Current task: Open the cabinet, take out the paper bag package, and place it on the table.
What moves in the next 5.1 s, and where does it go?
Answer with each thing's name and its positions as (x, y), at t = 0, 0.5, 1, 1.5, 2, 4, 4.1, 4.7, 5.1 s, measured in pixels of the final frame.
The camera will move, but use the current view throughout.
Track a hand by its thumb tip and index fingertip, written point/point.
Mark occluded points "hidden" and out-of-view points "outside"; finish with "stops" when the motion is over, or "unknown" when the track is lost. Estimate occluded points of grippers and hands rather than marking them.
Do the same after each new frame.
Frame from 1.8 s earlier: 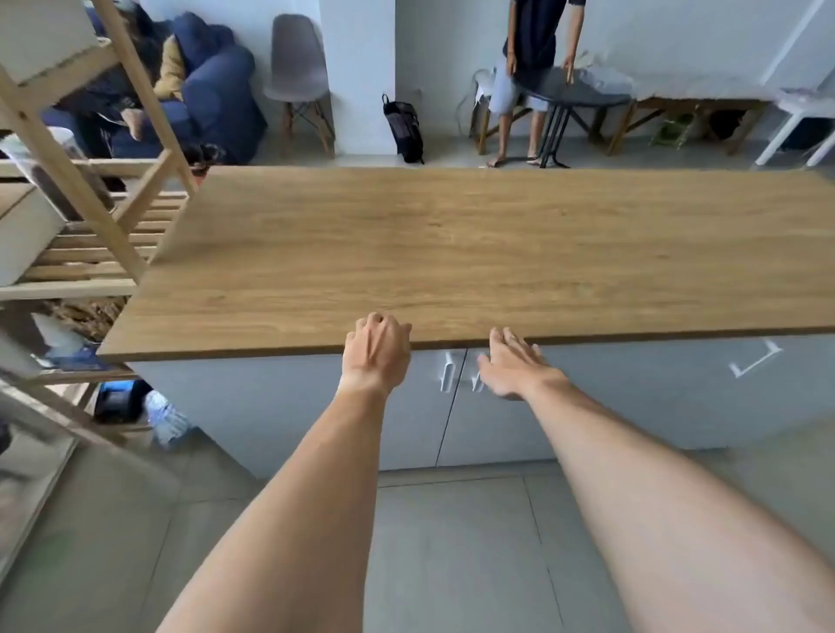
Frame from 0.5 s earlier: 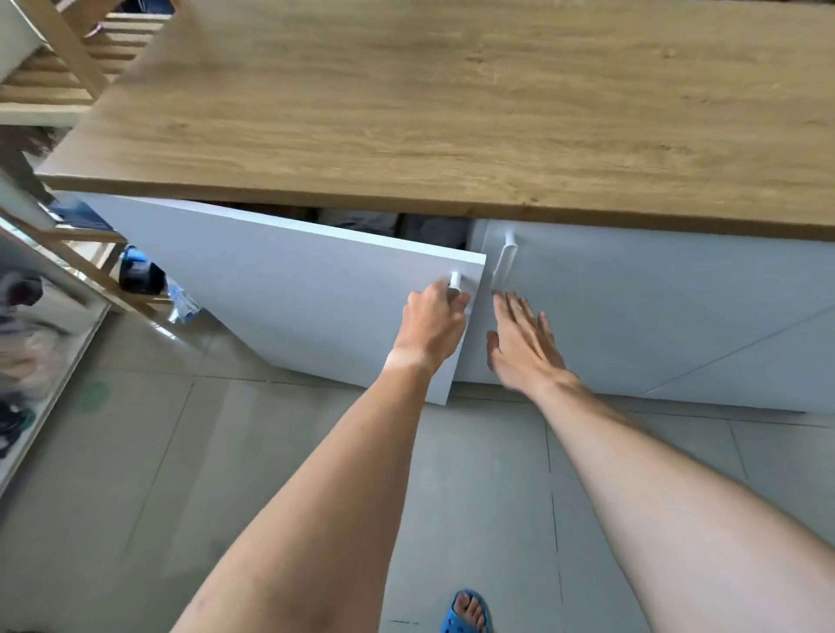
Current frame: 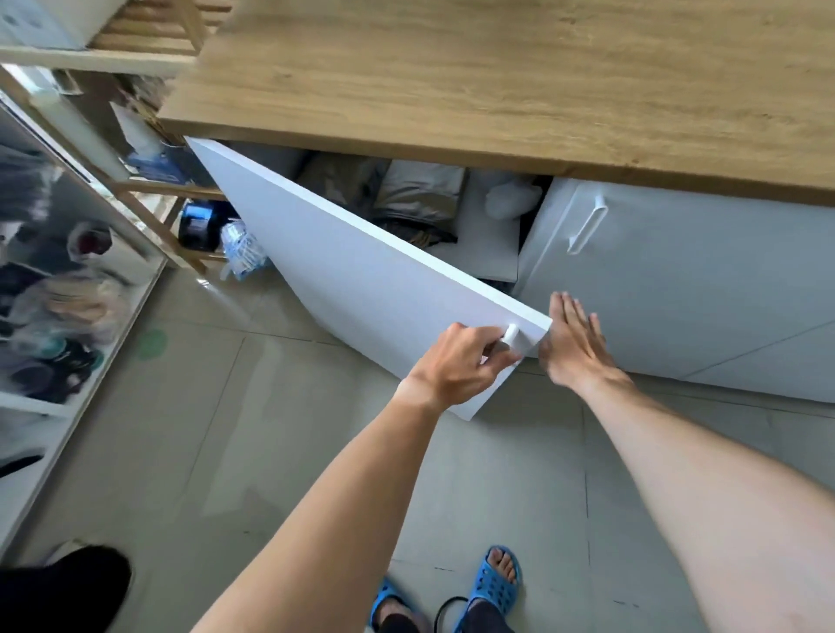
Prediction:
white cabinet door: (365, 287) (313, 324) (209, 347) (163, 346) (175, 391) (166, 313) stops
clear plastic pack of small paper bags: (342, 180) (342, 180) (342, 180) (342, 180) (342, 180) hidden (331, 247) (322, 248) (297, 278)
left hand: (514, 347)/(483, 360) (417, 392)/(400, 424) (233, 462)/(221, 455) (71, 513)/(63, 511) (13, 519)/outside unknown
right hand: (556, 342)/(564, 290) (429, 346)/(424, 309) (274, 502)/(320, 407) (287, 397)/(324, 314) (274, 394)/(304, 314) unknown

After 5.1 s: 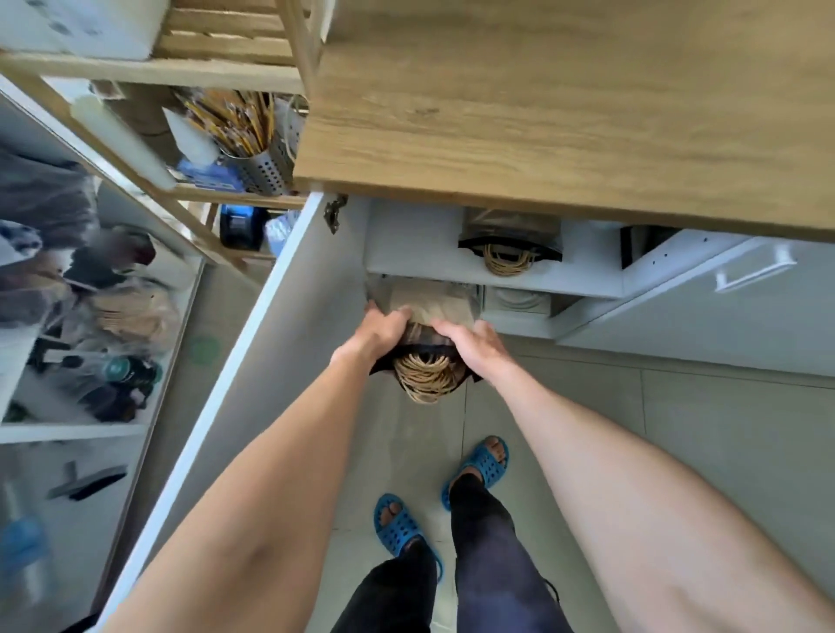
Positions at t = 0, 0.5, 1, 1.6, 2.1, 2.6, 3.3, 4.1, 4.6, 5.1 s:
clear plastic pack of small paper bags: (423, 326) (467, 220) outside (491, 15) (482, 30) stops
clear plastic pack of wider paper bags: (511, 235) (511, 235) (511, 235) (511, 235) (511, 235) (511, 235) (510, 253) (584, 410) outside outside
left hand: (411, 305)/(380, 305) (422, 199)/(411, 242) outside (442, 22)/(414, 48) (547, 135)/(536, 163) (501, 229)/(489, 244) (498, 229)/(474, 226) (557, 374)/(524, 359) outside/(755, 234) (742, 2)/outside
right hand: (436, 318)/(457, 334) (483, 182)/(500, 231) outside (500, 28)/(550, 9) (582, 167)/(584, 177) (570, 257)/(580, 256) (530, 236)/(532, 237) (585, 384)/(601, 397) outside outside

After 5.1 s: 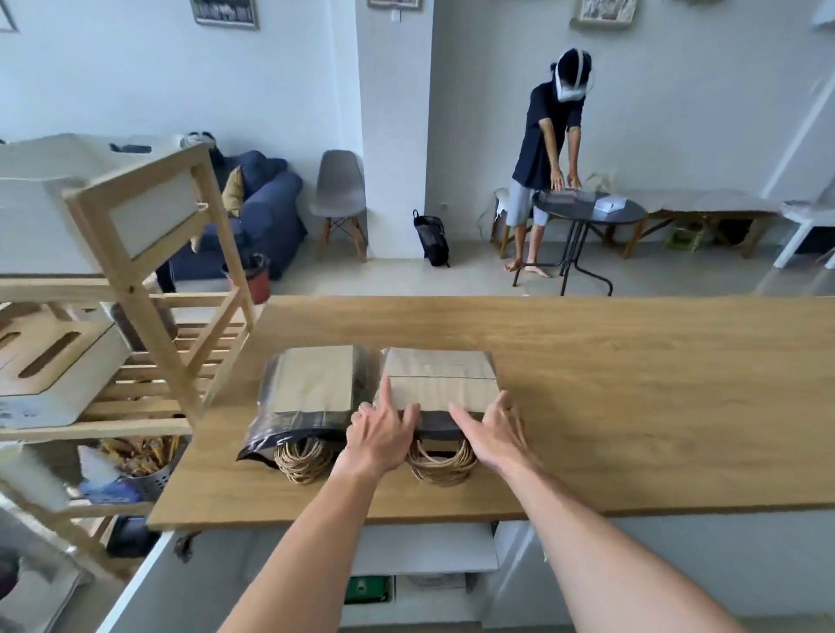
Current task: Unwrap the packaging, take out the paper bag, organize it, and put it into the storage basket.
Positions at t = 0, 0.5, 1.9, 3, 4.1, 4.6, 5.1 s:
clear plastic pack of small paper bags: (311, 398) (311, 398) (308, 377) (305, 372) (300, 387) (294, 389) (289, 390)
left hand: (411, 406)/(392, 379) (416, 405)/(403, 388) (292, 440)/(298, 432) (293, 421)/(278, 436) (291, 434)/(277, 449) (268, 433)/(261, 432) (259, 452)/(251, 455)
right hand: (451, 399)/(507, 392) (452, 399)/(493, 389) (326, 456)/(346, 423) (300, 429)/(302, 444) (300, 438)/(340, 403) (329, 421)/(318, 428) (298, 393)/(290, 410)

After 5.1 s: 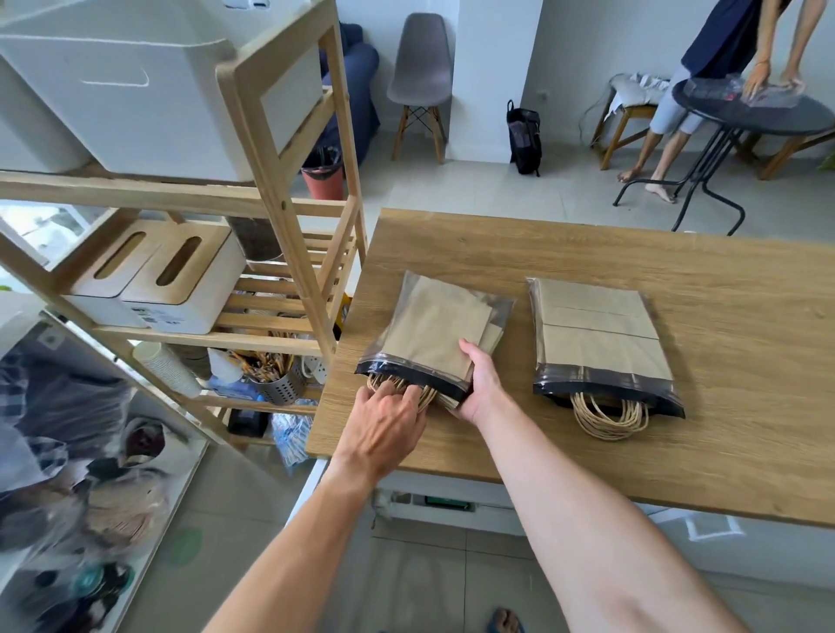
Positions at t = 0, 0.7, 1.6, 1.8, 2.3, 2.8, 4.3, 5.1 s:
clear plastic pack of small paper bags: (437, 334) (441, 325) (453, 321) (452, 317) (452, 317) (447, 318) (449, 310) (491, 296)
stack of brown paper bags: (424, 352) (434, 373) (445, 377) (444, 376) (454, 382) (450, 383) (406, 416) (404, 397)
left hand: (422, 407)/(410, 406) (408, 413)/(402, 396) (391, 366)/(395, 388) (409, 366)/(400, 374) (426, 393)/(418, 367) (427, 424)/(427, 410) (374, 453)/(355, 488) (376, 421)/(368, 449)
right hand: (451, 341)/(438, 356) (468, 321)/(459, 348) (478, 316)/(468, 345) (453, 318)/(467, 346) (468, 319)/(472, 348) (471, 319)/(473, 342) (457, 326)/(474, 340) (468, 361)/(529, 312)

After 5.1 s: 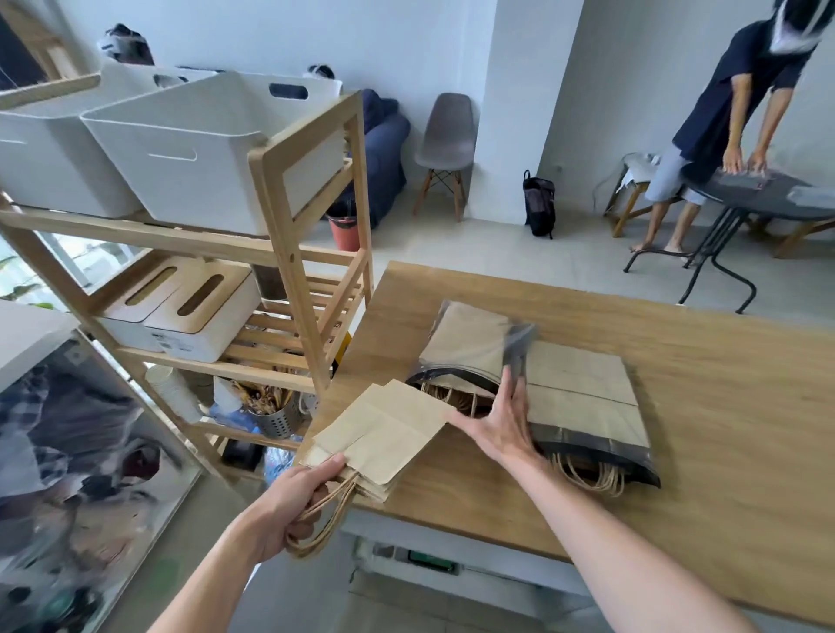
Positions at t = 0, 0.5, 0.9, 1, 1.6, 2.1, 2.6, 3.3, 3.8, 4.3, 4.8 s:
stack of brown paper bags: (378, 437) (387, 400) (406, 390) (417, 409) (415, 432) (434, 421) (426, 424) (420, 425) (422, 429) (424, 435) (407, 456)
left hand: (348, 457)/(339, 484) (350, 423)/(353, 430) (362, 422)/(364, 413) (384, 439)/(382, 432) (388, 397)/(385, 423) (431, 386)/(427, 392) (433, 383)/(426, 383) (427, 400)/(421, 381) (417, 397)/(430, 384) (440, 408)/(436, 379) (415, 426)/(412, 414)
right hand: (444, 410)/(508, 368) (460, 421)/(492, 372) (456, 394)/(458, 379) (425, 368)/(416, 403) (386, 410)/(417, 400) (418, 414)/(407, 415) (444, 382)/(427, 391) (436, 393)/(432, 395) (425, 385)/(420, 407) (427, 387)/(432, 403) (447, 420)/(417, 388)

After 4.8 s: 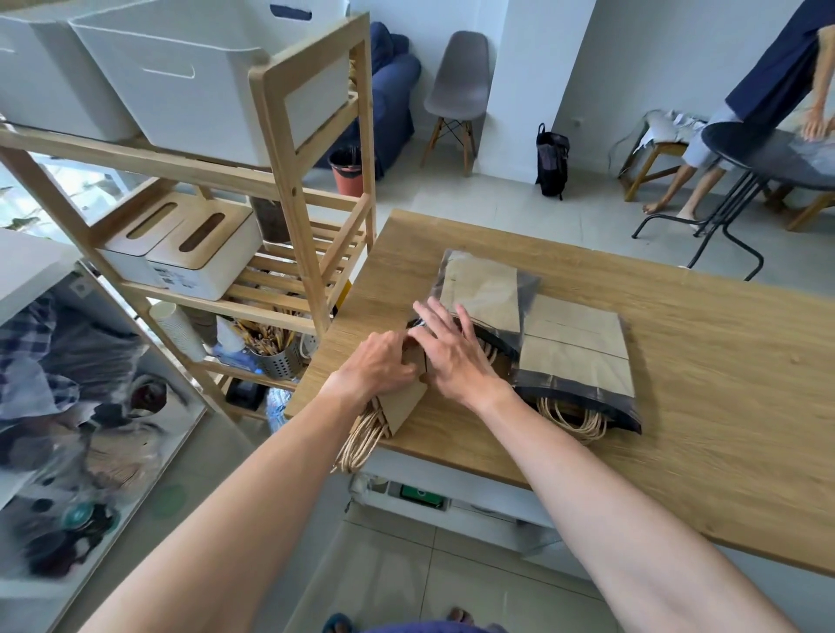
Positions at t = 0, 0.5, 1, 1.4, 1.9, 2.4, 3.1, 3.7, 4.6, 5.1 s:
stack of brown paper bags: (402, 392) (425, 328) (443, 329) (444, 340) (435, 343) (427, 344) (432, 321) (445, 204) outside (58, 7)
left hand: (411, 364)/(408, 353) (389, 315)/(396, 317) (408, 350)/(410, 326) (412, 343)/(412, 310) (400, 362)/(402, 338) (391, 371)/(394, 348) (387, 288)/(417, 308) (406, 207)/(416, 217) outside outside
right hand: (442, 361)/(414, 329) (430, 339)/(439, 328) (444, 353)/(455, 340) (453, 326)/(475, 314) (454, 342)/(469, 328) (447, 370)/(462, 343) (465, 323)/(451, 316) (472, 220)/(476, 188) outside outside

